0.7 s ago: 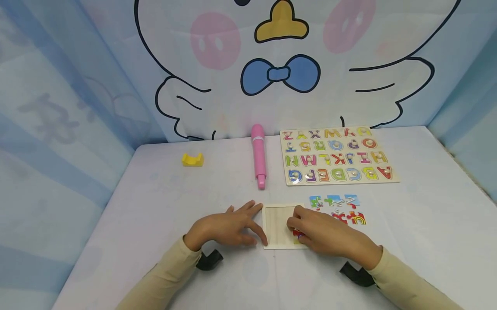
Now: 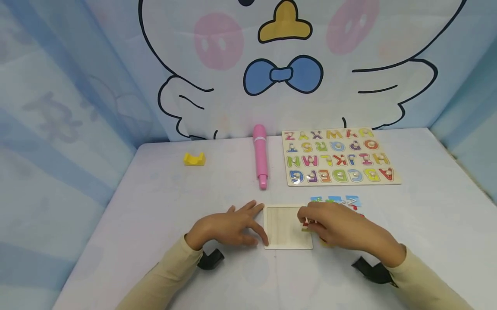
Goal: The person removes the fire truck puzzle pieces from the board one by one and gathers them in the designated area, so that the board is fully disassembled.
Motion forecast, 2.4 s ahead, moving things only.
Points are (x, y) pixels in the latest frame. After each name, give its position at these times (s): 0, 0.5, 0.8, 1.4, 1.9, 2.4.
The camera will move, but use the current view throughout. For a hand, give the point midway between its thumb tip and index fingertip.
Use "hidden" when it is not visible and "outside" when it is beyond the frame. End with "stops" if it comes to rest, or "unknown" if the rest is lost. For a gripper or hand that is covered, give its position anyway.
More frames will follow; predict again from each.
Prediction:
red fire truck puzzle piece: (308, 225) (371, 231) (370, 238) (365, 237) stops
right hand: (306, 227) (363, 235) (364, 242) (355, 238) stops

